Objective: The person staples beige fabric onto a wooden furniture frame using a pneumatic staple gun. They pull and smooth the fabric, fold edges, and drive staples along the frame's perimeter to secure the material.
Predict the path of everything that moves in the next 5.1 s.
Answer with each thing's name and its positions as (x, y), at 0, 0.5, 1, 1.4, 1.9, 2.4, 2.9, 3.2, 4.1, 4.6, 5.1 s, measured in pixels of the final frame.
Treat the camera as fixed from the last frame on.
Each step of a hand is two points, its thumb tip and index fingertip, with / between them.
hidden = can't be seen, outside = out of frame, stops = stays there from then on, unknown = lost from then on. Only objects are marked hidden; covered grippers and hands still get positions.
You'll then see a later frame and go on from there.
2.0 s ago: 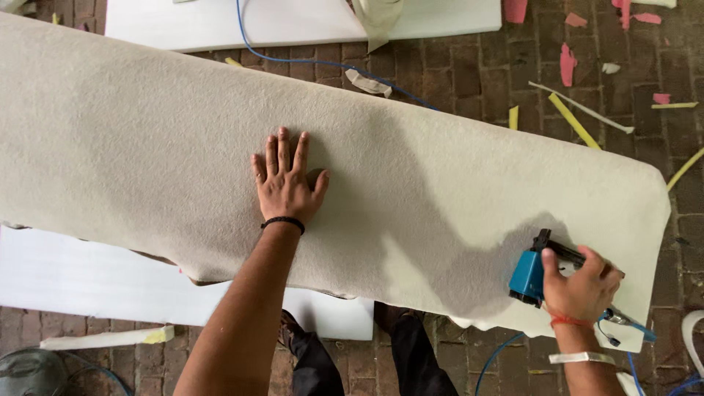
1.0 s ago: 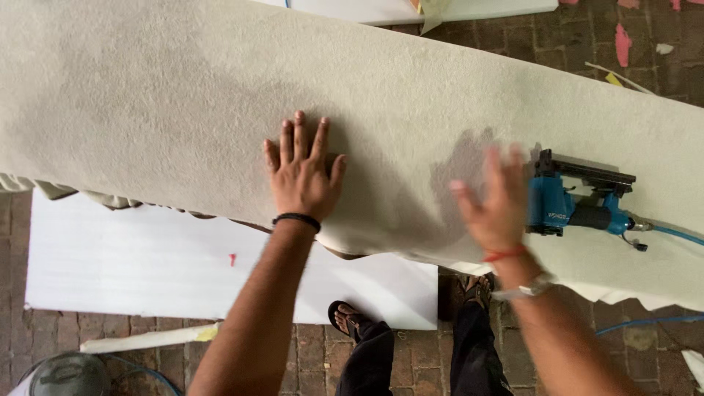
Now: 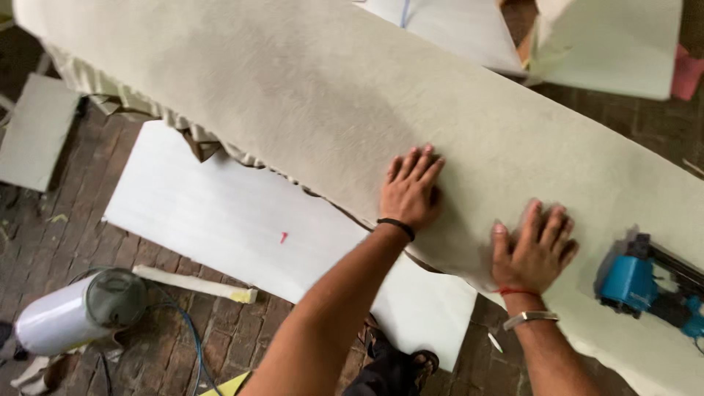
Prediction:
left hand: (435, 189)/(439, 157) (441, 207)/(435, 166) (435, 200)/(437, 165) (439, 208)/(437, 168) (440, 207)/(436, 169) (439, 206)/(437, 169) (442, 209)/(436, 169) (441, 211)/(436, 171) (438, 208)/(433, 172) stops
right hand: (496, 225)/(537, 200) (496, 220)/(535, 196) (389, 207)/(388, 193) (385, 197)/(391, 193) (391, 196)/(396, 192) (395, 200)/(395, 198) (383, 202)/(387, 195) (393, 191)/(400, 190) (411, 187)/(416, 177) (386, 186)/(397, 174) (405, 181)/(403, 173)

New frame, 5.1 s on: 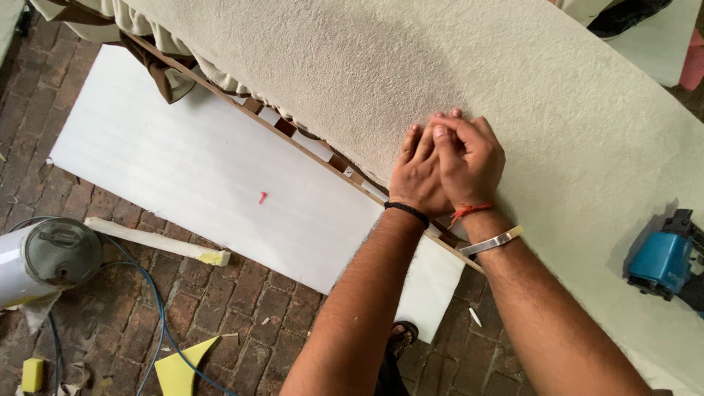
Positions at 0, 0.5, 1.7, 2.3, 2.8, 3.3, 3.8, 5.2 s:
left hand: (467, 172)/(460, 126) (468, 169)/(465, 118) outside outside outside outside outside outside
right hand: (440, 129)/(437, 121) (446, 122)/(465, 91) outside outside outside outside outside outside

